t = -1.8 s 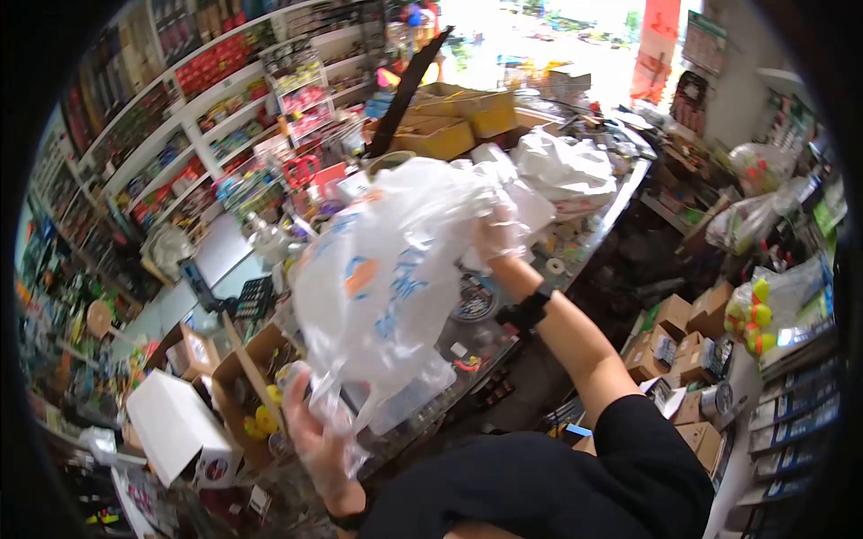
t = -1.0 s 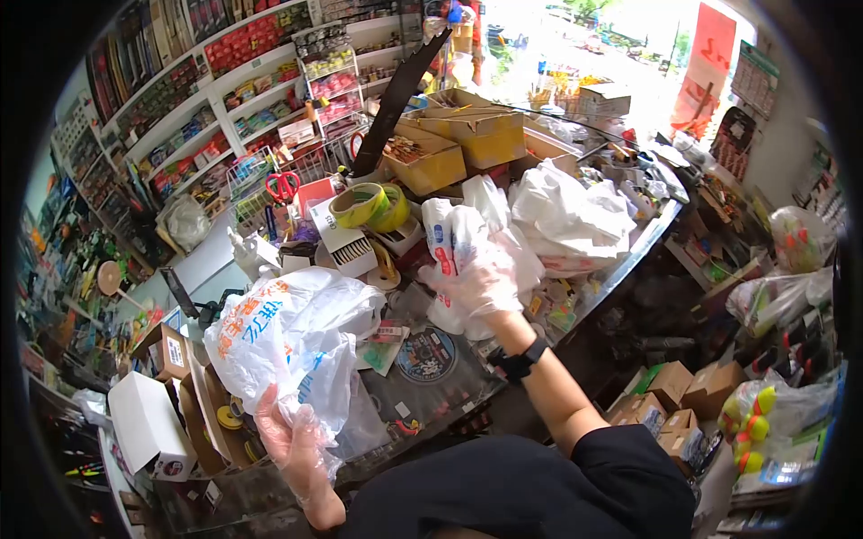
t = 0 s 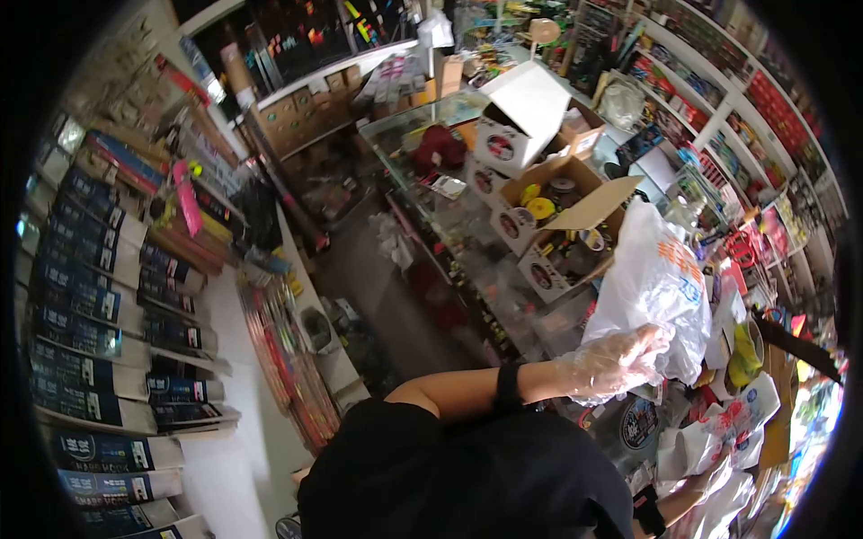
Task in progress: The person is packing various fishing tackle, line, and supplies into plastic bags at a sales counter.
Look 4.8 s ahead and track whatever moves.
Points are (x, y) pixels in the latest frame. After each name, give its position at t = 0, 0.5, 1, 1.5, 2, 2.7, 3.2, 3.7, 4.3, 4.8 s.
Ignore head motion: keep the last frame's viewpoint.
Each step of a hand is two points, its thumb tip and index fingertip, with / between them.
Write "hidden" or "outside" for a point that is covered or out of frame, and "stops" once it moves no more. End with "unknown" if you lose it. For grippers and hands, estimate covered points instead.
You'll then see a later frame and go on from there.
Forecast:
white shopping bag with orange and blue print: (654, 296) (651, 286) (645, 285) (645, 285) (645, 285) (645, 285) (645, 285) (645, 285) (682, 300) (708, 304)
bundle of red-printed plastic bags: (715, 424) (719, 399) (718, 412) (716, 390) (734, 307) (361, 114) (418, 122) (481, 153) stops
bundle of red-printed plastic bags: (739, 429) (746, 405) (719, 404) (692, 403) (665, 401) (661, 405) (662, 432) (695, 498) (665, 451) (647, 252)
left hand: (647, 367)/(662, 335) (623, 358)/(634, 326) (622, 337)/(642, 293) (692, 384)/(695, 360) (708, 358)/(744, 275) (367, 125)/(366, 110) (417, 133)/(395, 121) (579, 320)/(579, 298) (672, 325)/(674, 281) (722, 368)/(721, 306)
right hand: (718, 443)/(716, 441) (717, 432)/(711, 426) (722, 418)/(713, 410) (777, 359)/(764, 351) (763, 356)/(750, 347) (704, 403)/(695, 389) (697, 442)/(692, 429) (713, 516)/(723, 497) (669, 450)/(698, 419) (684, 258)/(683, 258)

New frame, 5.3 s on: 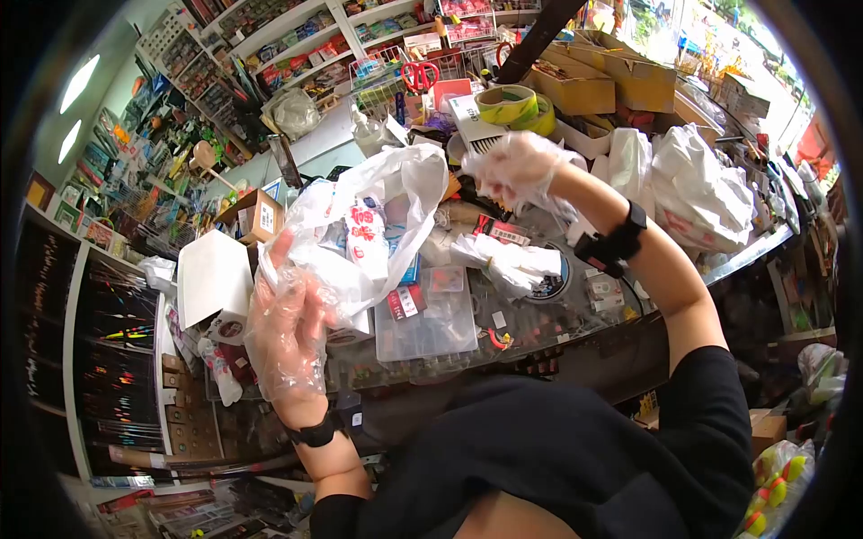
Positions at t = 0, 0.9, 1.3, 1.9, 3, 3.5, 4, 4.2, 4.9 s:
white shopping bag with orange and blue print: (361, 229) (386, 224) (371, 225) stops
clear spool of orange fishing line: hidden hidden hidden hidden hidden hidden (670, 348) (699, 334) (764, 284)
left hand: (298, 274)/(292, 237) (319, 271)/(329, 230) (295, 258)/(296, 245) (521, 397)/(562, 352) unknown

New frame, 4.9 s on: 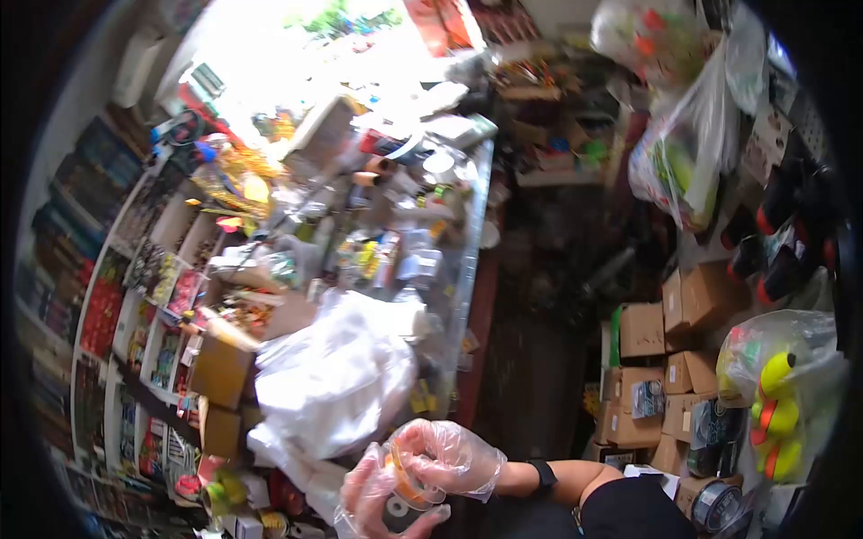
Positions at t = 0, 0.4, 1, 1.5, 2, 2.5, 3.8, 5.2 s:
clear spool of orange fishing line: (407, 478) outside outside outside outside outside hidden outside
left hand: (435, 507)/(392, 470) outside outside outside outside outside unknown
right hand: (405, 458)/(396, 450) outside outside outside outside outside outside unknown

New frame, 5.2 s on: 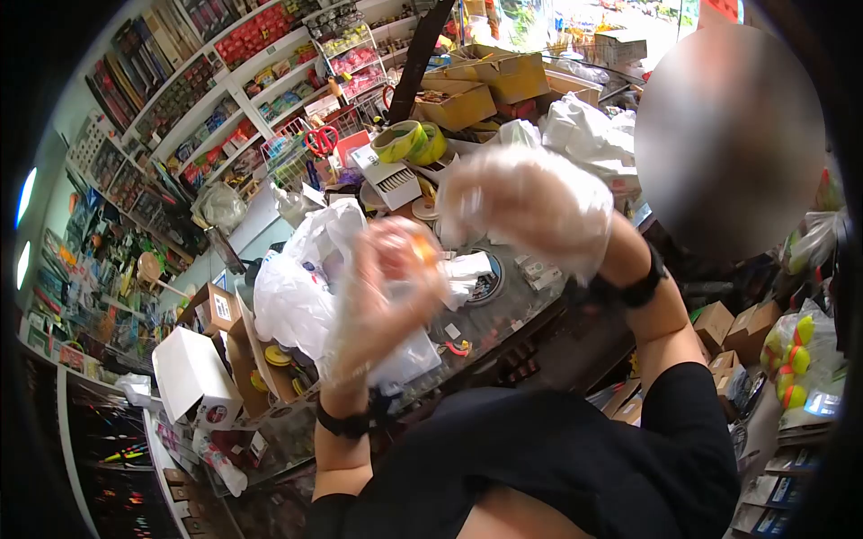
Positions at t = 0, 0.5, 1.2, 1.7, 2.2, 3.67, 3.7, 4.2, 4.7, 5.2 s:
white shopping bag with orange and blue print: (307, 280) (307, 280) (307, 280) (307, 280) (307, 280) (307, 280) (307, 280) (307, 280) (298, 288) (263, 277)
clear spool of orange fishing line: (415, 259) (357, 233) (359, 248) (447, 320) (428, 277) (471, 232) stops
folded bundle of white bags: (519, 137) (519, 137) (519, 137) (519, 137) (519, 137) (519, 137) (519, 137) (519, 137) (514, 159) (301, 284)
left hand: (433, 284)/(403, 226) (403, 261)/(361, 209) (366, 254)/(340, 222) (439, 315)/(425, 254) (428, 293)/(415, 246) (419, 279)/(407, 255) (415, 279)/(407, 256) (357, 328)/(321, 297) (284, 366)/(273, 354) (282, 361)/(250, 318)
right hand: (459, 213)/(446, 219) (450, 268)/(444, 266) (455, 308)/(452, 306) (451, 273)/(445, 263) (457, 283)/(444, 270) (479, 211)/(487, 206) (474, 213)/(483, 205) (516, 167)/(537, 153) (525, 160)/(542, 141) (340, 293)/(320, 292)

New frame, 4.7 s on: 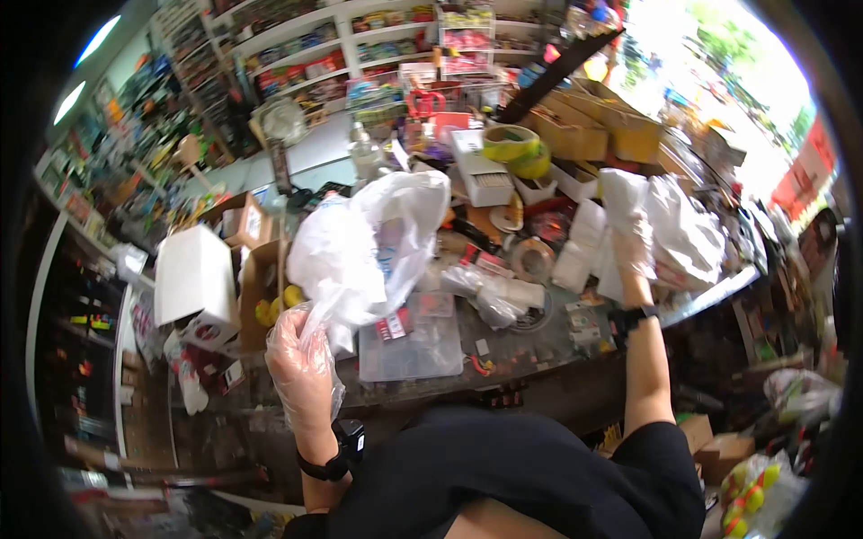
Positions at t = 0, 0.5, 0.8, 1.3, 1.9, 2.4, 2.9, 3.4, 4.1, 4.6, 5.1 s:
white shopping bag with orange and blue print: (367, 249) (357, 225) (370, 221) (369, 247) (328, 248) (336, 263) (381, 250) (379, 251) (393, 245) (394, 247) (380, 256)
small tied bundle of white bags: (494, 292) (494, 292) (494, 296) (494, 301) (438, 278) (428, 274) (419, 270) stops
folded bundle of white bags: (623, 222) (425, 258) hidden hidden hidden hidden hidden hidden hidden hidden hidden
banded bundle of white bags: (578, 248) (578, 248) (578, 248) (578, 248) (578, 248) (578, 248) (578, 248) (597, 232) (535, 304) stops
banded bundle of white bags: hidden hidden (607, 236) (607, 236) (607, 236) (607, 236) (607, 236) (613, 220) (525, 248) stops
large folded stack of white bags: hidden hidden hidden hidden hidden hidden hidden hidden (685, 216) (675, 211) (652, 184)
left hand: (319, 325)/(312, 308) (351, 340)/(319, 269) (343, 362)/(299, 270) (324, 334)/(282, 263) (337, 366)/(314, 275) (323, 375)/(290, 284) (350, 342)/(292, 271) (341, 344)/(287, 279) (366, 332)/(309, 269) (377, 335)/(314, 277) (357, 336)/(297, 273)
right hand: (613, 218)/(635, 209) (415, 276)/(390, 263) (338, 243)/(336, 231) (478, 290)/(490, 269) (404, 250)/(394, 237) (404, 255)/(400, 248) (604, 229)/(630, 221) (592, 226)/(604, 207) (643, 233)/(671, 195) (685, 211)/(699, 196) (667, 181)/(654, 175)

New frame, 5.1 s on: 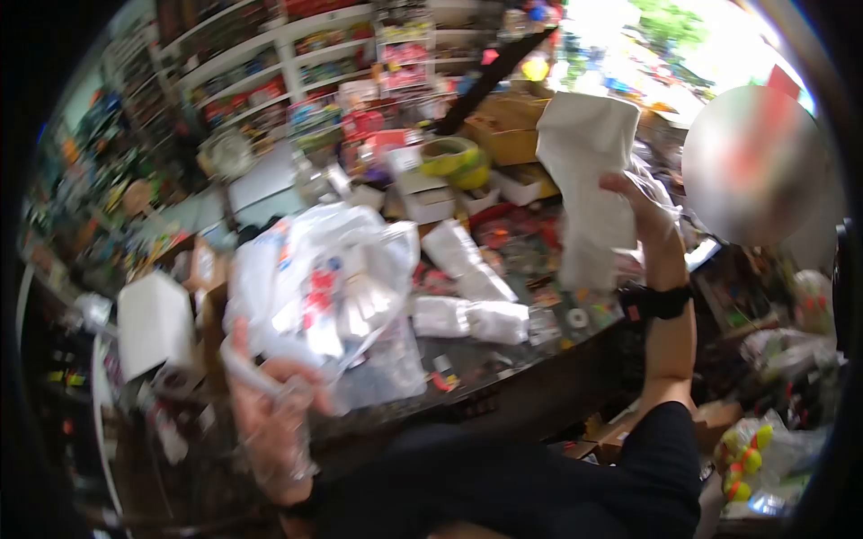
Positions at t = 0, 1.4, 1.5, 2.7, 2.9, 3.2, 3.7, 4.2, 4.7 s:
white shopping bag with orange and blue print: (324, 290) (383, 262) (382, 264) (312, 295) (326, 287) (352, 271) (378, 267) (350, 278) (356, 283)
large folded stack of white bags: (589, 182) (373, 280) (373, 280) hidden hidden hidden hidden hidden hidden
large folded stack of white bags: hidden (623, 198) (620, 197) (323, 263) (291, 263) (314, 273) stops
left hand: (304, 378)/(243, 320) (346, 361)/(274, 310) (355, 363)/(269, 310) (372, 453)/(306, 338) (366, 423)/(295, 328) (330, 391)/(261, 313) (350, 374)/(271, 304) (324, 371)/(258, 306) (315, 373)/(257, 308)
right hand: (605, 176)/(593, 171) (625, 215)/(638, 198) (624, 214)/(636, 200) (305, 266)/(301, 277) (287, 264)/(294, 268) (533, 186)/(534, 182) (621, 227)/(633, 218) (625, 230)/(637, 227) (661, 202)/(664, 200)

